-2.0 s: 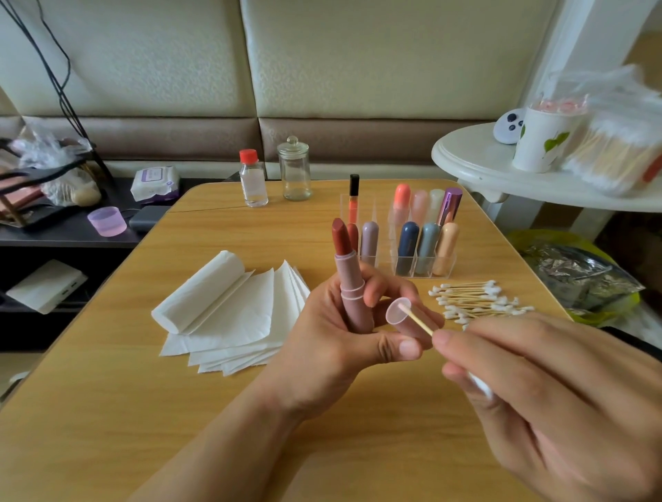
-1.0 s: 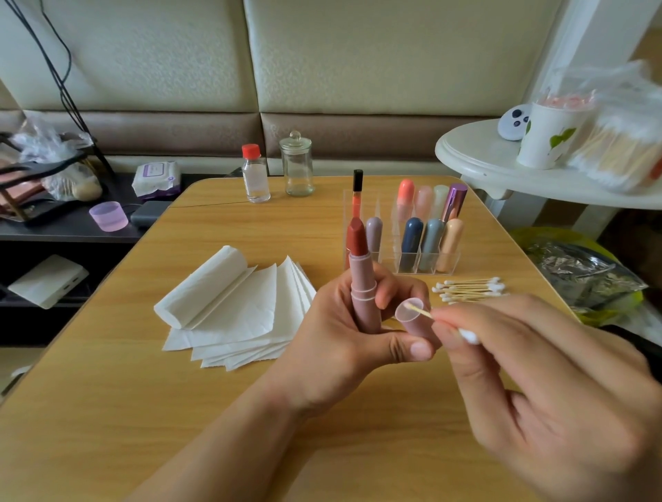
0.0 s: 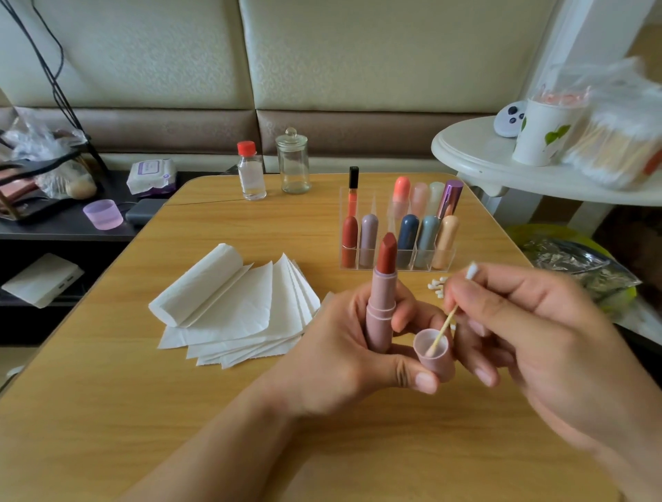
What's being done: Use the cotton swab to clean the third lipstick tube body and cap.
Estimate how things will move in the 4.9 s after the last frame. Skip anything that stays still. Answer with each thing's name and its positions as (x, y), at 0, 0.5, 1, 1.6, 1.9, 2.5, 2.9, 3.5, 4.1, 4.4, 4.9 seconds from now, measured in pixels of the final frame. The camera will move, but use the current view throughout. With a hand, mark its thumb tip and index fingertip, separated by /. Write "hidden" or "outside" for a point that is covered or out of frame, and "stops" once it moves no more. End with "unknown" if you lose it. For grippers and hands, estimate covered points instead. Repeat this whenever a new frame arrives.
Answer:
pink lipstick tube: (383, 300) (368, 292) (379, 302) (377, 297) (376, 294) (374, 288) (335, 258) (271, 237) (253, 240) (258, 245) (308, 247)
pink lipstick cap: (434, 352) (423, 334) (435, 352) (434, 349) (434, 348) (433, 345) (388, 288) (321, 241) (303, 239) (307, 242) (354, 261)
wooden cotton swab: (452, 311) (466, 326) (462, 317) (472, 315) (478, 314) (488, 312) (467, 296) (411, 329) (407, 337) stops
small crumpled white tissue: hidden hidden hidden hidden hidden hidden (360, 337) (360, 337) (334, 287) (338, 269) (385, 275)
left hand: (427, 378)/(397, 321) (424, 365)/(384, 316) (429, 370)/(401, 325) unknown
right hand: (446, 288)/(453, 327) (475, 313)/(451, 324) (481, 291)/(452, 323) unknown

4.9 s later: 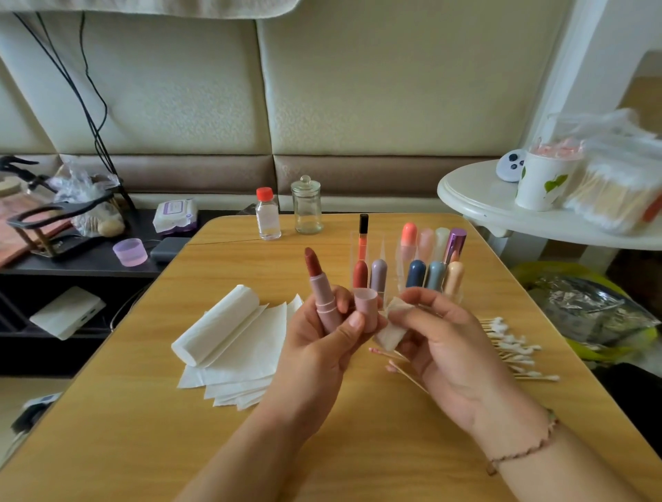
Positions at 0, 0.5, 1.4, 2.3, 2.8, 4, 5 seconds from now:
pink lipstick tube: (323, 295) (345, 305) (354, 309) (363, 323) (356, 310) (370, 330) (322, 294)
pink lipstick cap: (365, 308) (388, 326) (393, 331) (400, 341) (402, 343) (400, 347) (368, 309)
small crumpled white tissue: (394, 324) (425, 301) (429, 325) (417, 338) (415, 341) hidden (363, 449)
left hand: (364, 320)/(353, 313) (388, 333)/(383, 327) (390, 334)/(370, 333) (397, 345)/(386, 340) (392, 336)/(372, 331) (398, 352)/(390, 345) (369, 317)/(351, 316)
right hand: (381, 316)/(392, 299) (407, 297)/(416, 299) (416, 331)/(413, 308) (411, 334)/(436, 372) (432, 335)/(436, 342) (414, 340)/(436, 362) (411, 359)/(409, 341)

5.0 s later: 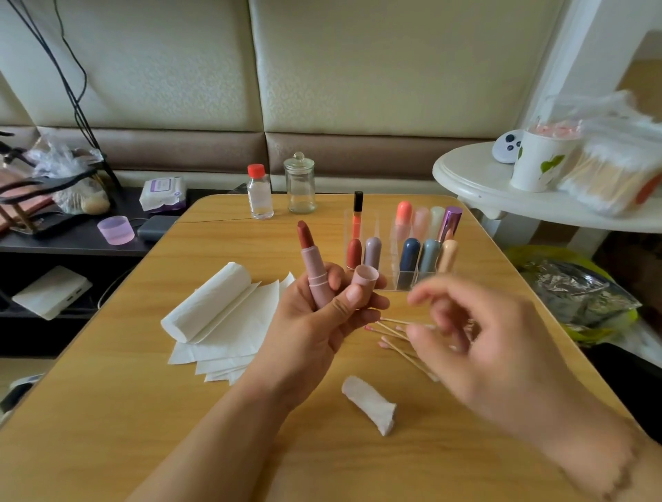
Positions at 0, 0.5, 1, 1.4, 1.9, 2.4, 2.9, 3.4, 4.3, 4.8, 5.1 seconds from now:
pink lipstick tube: (316, 269) (323, 259) (347, 275) (353, 282) (360, 284) (354, 292) (366, 274) (365, 288) (378, 283) (387, 262) (388, 261)
pink lipstick cap: (362, 285) (408, 270) (406, 291) (422, 294) (424, 297) (412, 307) (436, 287) (419, 276) (415, 264) (394, 238) (391, 245)
left hand: (363, 293)/(345, 292) (347, 256)/(380, 271) (349, 271)/(382, 259) (354, 270)/(362, 269) (355, 275)/(349, 274) (361, 276)/(341, 287) (375, 295)/(374, 258) (387, 310)/(378, 285) (397, 327)/(374, 252) (390, 321)/(385, 323) (391, 320)/(386, 321)
right hand: (405, 332)/(403, 315) (424, 258)/(388, 274) (369, 286)/(366, 301) (353, 300)/(382, 292) (351, 308)/(386, 297) (341, 319)/(386, 306) (430, 264)/(402, 295) (406, 294)/(401, 268) (403, 266)/(423, 254) (392, 249)/(396, 233) (399, 252)/(406, 230)

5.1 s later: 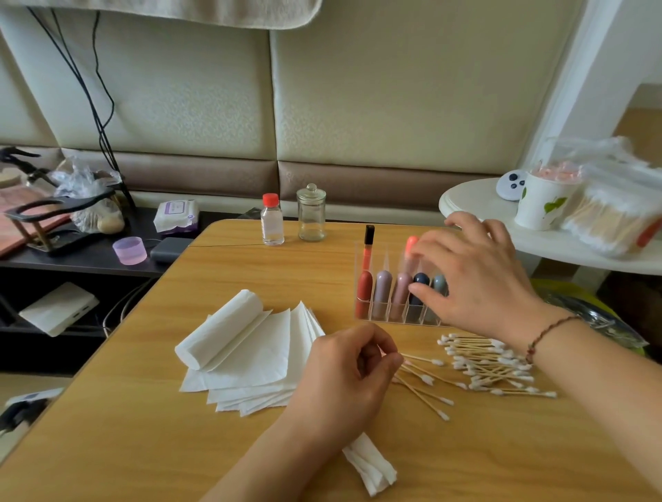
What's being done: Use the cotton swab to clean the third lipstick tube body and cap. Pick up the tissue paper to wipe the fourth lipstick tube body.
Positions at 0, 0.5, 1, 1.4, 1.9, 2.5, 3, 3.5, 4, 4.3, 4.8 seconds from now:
navy blue lipstick tube: (415, 306) (417, 294) (378, 348) (374, 354) (344, 301) (369, 306) (383, 317) (378, 326) (377, 326) (376, 333) (382, 327)
navy blue lipstick cap: (420, 282) (428, 271) (396, 329) (393, 336) (370, 358) (369, 383) stops
left hand: (403, 356)/(398, 357) (403, 331)/(383, 295) (405, 336)/(407, 329) (410, 345)/(408, 325) (343, 308)/(346, 273) (374, 314)/(371, 276) (374, 312)/(381, 307) (374, 315)/(379, 312) (376, 318)/(384, 318) (371, 319)/(386, 327) (378, 319)/(392, 325)
right hand: (410, 286)/(416, 265) (420, 278)/(426, 268) (400, 330)/(384, 317) (398, 334)/(388, 326) (370, 376)/(373, 351) (379, 324)/(360, 327) (385, 341)/(385, 321) (384, 340)/(371, 366) (381, 335)/(376, 372) (381, 341)/(373, 388) (382, 329)/(372, 368)

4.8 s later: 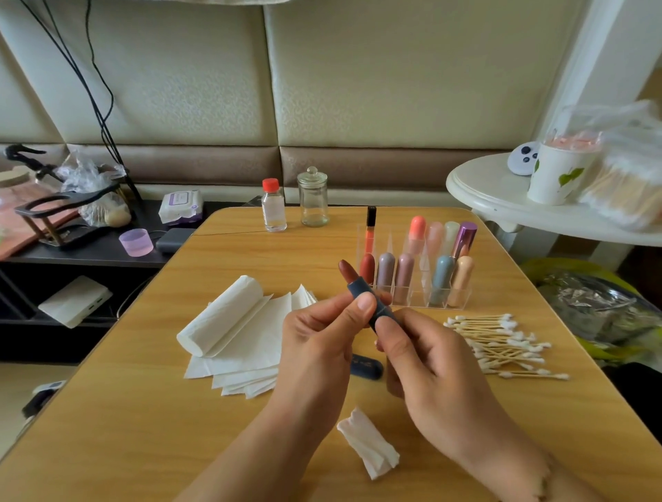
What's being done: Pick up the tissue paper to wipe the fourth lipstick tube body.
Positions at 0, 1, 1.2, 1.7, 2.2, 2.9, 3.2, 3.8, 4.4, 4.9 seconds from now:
small crumpled white tissue: (368, 443) (377, 444) (386, 317) (389, 306) (395, 303) (375, 308) (374, 309) (366, 307) (369, 307) (372, 310)
navy blue lipstick tube: (375, 307) (463, 273) (448, 286) (406, 305) (399, 313) (382, 315) (384, 318) (375, 311) (380, 315) (385, 318)
left hand: (375, 300)/(391, 306) (403, 443)/(397, 432) (381, 305)/(379, 316) (378, 320)/(392, 299) (388, 302)/(399, 315) (370, 297)/(389, 308) (376, 297)/(393, 308) (365, 290)/(375, 317) (369, 293)/(384, 312) (375, 293)/(389, 308)
right hand: (379, 311)/(371, 351) (490, 262)/(451, 320) (474, 294)/(431, 338) (422, 315)/(405, 354) (405, 328)/(382, 337) (380, 335)/(381, 362) (405, 301)/(400, 378) (384, 330)/(371, 353) (398, 315)/(394, 379) (404, 297)/(392, 361)

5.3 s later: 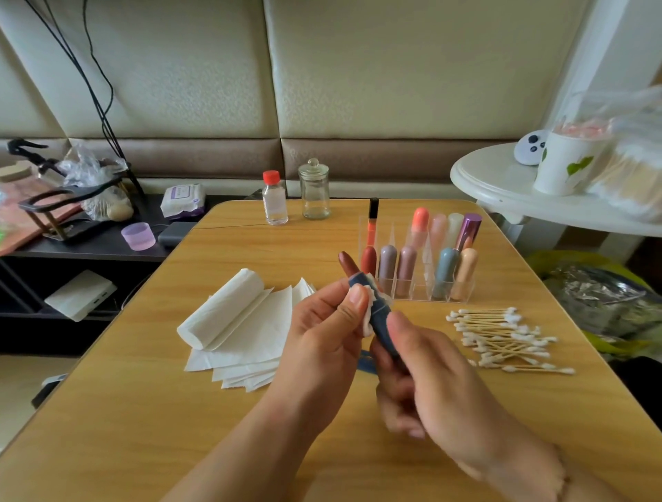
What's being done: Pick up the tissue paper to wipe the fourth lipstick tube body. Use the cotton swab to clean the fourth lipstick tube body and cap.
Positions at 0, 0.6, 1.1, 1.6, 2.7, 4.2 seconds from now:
small crumpled white tissue: (370, 302) (358, 276) (347, 291) hidden (362, 317) (371, 331)
navy blue lipstick tube: (378, 313) (427, 284) (418, 282) (366, 292) (335, 296) (343, 305)
navy blue lipstick cap: (367, 362) (367, 362) (367, 362) (367, 362) (370, 285) (386, 303)
left hand: (368, 289)/(381, 314) (348, 267)/(376, 253) (341, 291)/(369, 284) (383, 289)/(391, 309) (363, 282)/(391, 286) (379, 305)/(395, 298)
right hand: (398, 308)/(392, 374) (442, 284)/(419, 340) (439, 297)/(396, 338) (375, 324)/(352, 345) (470, 278)/(466, 258) (417, 313)/(418, 306)

